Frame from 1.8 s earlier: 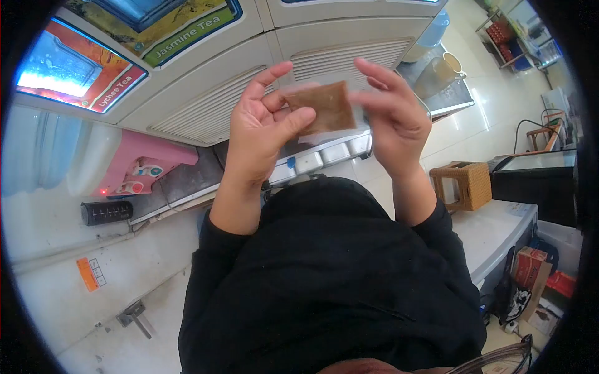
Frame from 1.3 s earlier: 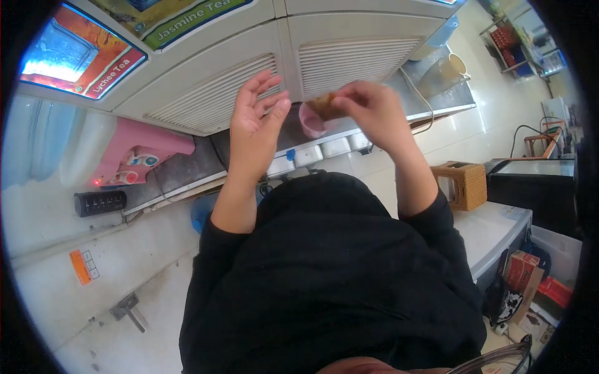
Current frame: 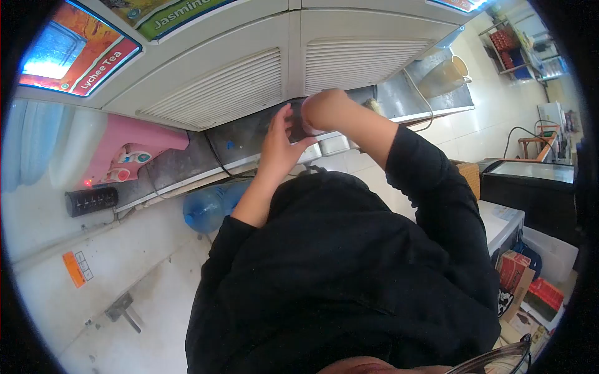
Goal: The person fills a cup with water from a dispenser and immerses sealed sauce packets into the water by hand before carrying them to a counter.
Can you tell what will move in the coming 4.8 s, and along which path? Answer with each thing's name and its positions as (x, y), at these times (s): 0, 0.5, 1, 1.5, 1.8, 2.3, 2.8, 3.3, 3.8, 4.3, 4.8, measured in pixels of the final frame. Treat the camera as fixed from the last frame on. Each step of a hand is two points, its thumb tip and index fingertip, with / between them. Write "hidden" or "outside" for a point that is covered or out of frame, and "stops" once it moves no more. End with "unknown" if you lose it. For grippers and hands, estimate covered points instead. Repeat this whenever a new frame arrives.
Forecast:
brown sauce packet: hidden hidden hidden (326, 104) (332, 100) (327, 98) (324, 105) (320, 112) (316, 118) (311, 119) (321, 100)
left hand: (315, 141)/(288, 106) (300, 144)/(273, 112) (289, 134)/(270, 112) (303, 117)/(286, 88) (335, 111)/(331, 92) (326, 98)/(323, 88) (293, 105)/(289, 96) (282, 119)/(283, 113) (275, 117)/(279, 113) (270, 118)/(273, 111) (283, 114)/(278, 103)
right hand: (324, 128)/(319, 120) (324, 128)/(318, 121) (323, 127)/(319, 119) (355, 108)/(342, 98) (362, 105)/(349, 93) (341, 108)/(342, 96) (337, 100)/(336, 94) (316, 122)/(318, 118) (328, 116)/(325, 108) (323, 126)/(318, 118) (339, 100)/(341, 95)

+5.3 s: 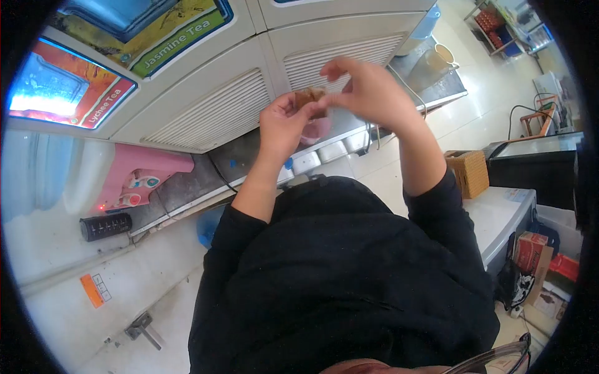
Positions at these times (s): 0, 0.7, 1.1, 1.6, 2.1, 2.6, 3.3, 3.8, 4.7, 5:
brown sauce packet: (310, 100) (318, 108) (325, 127) (321, 110) (312, 117) (305, 118) (310, 115) hidden hidden hidden
left hand: (317, 104)/(314, 96) (312, 107)/(307, 95) (304, 109)/(308, 102) (323, 126)/(298, 86) (323, 127)/(296, 86) (298, 122)/(273, 92) (247, 126)/(244, 110) (251, 135)/(252, 123) (237, 138)/(240, 126) (234, 139)/(237, 127)
right hand: (329, 94)/(331, 75) (322, 115)/(321, 107) (333, 110)/(326, 104) (336, 123)/(339, 88) (337, 136)/(339, 88) (328, 131)/(331, 88) (315, 111)/(315, 107) (307, 129)/(309, 127) (311, 134)/(313, 128) (314, 136)/(314, 130)

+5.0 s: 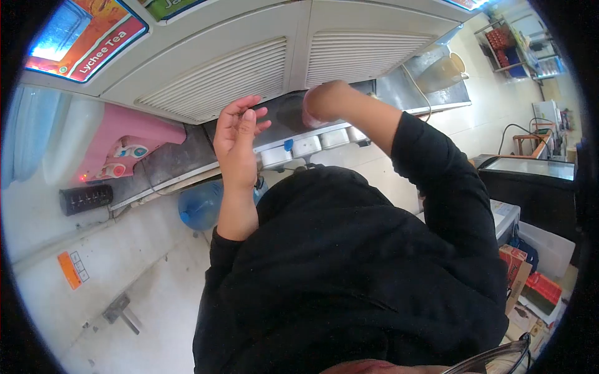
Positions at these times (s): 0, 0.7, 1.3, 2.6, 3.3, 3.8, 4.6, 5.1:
brown sauce packet: hidden hidden (334, 88) (349, 112) (361, 96) (348, 92) (340, 94) (327, 94)
left hand: (247, 110)/(250, 97) (244, 114)/(247, 101) (318, 99)/(307, 78) (342, 90)/(341, 81) (358, 104)/(355, 93) (338, 100)/(334, 96) (328, 100)/(326, 82) (288, 93)/(278, 78)
right hand: (323, 120)/(323, 114) (322, 114)/(322, 111) (353, 76)/(352, 74) (368, 88)/(363, 86) (368, 106)/(366, 99) (363, 115)/(359, 103) (367, 100)/(361, 89) (343, 89)/(340, 81)

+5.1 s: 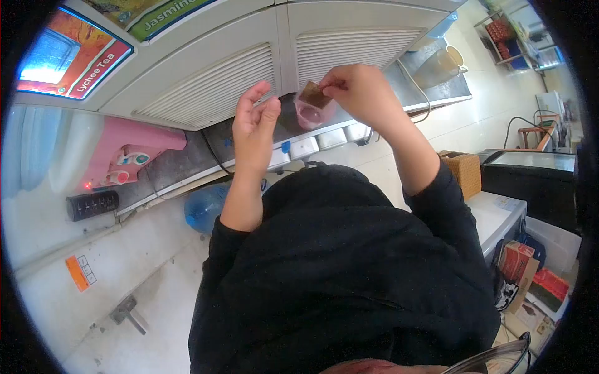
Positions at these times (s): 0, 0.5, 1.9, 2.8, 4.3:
brown sauce packet: (314, 95) hidden (310, 102) (331, 86) (550, 121)
left hand: (274, 98)/(265, 83) (248, 109)/(251, 98) (247, 112)/(248, 99) (334, 90)/(333, 80) (551, 107)/(550, 108)
right hand: (330, 89)/(328, 82) (310, 112)/(311, 110) (325, 101)/(325, 101) (345, 91)/(346, 86) (550, 127)/(549, 125)

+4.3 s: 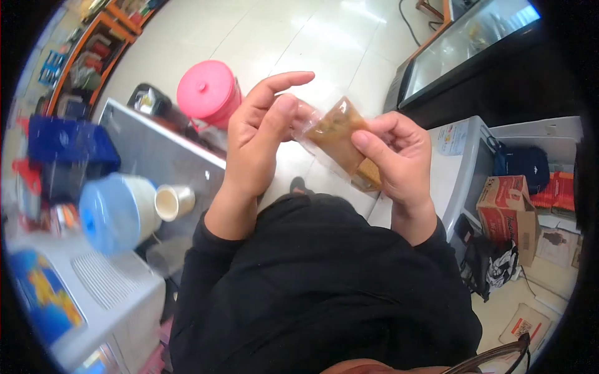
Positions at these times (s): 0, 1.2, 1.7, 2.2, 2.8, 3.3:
brown sauce packet: (337, 137) hidden outside outside hidden hidden
left hand: (291, 98)/(310, 83) outside outside outside (131, 39)/(135, 46) (100, 66)/(104, 70)
right hand: (360, 139)/(358, 128) outside outside outside (121, 13)/(125, 15) (83, 58)/(86, 58)

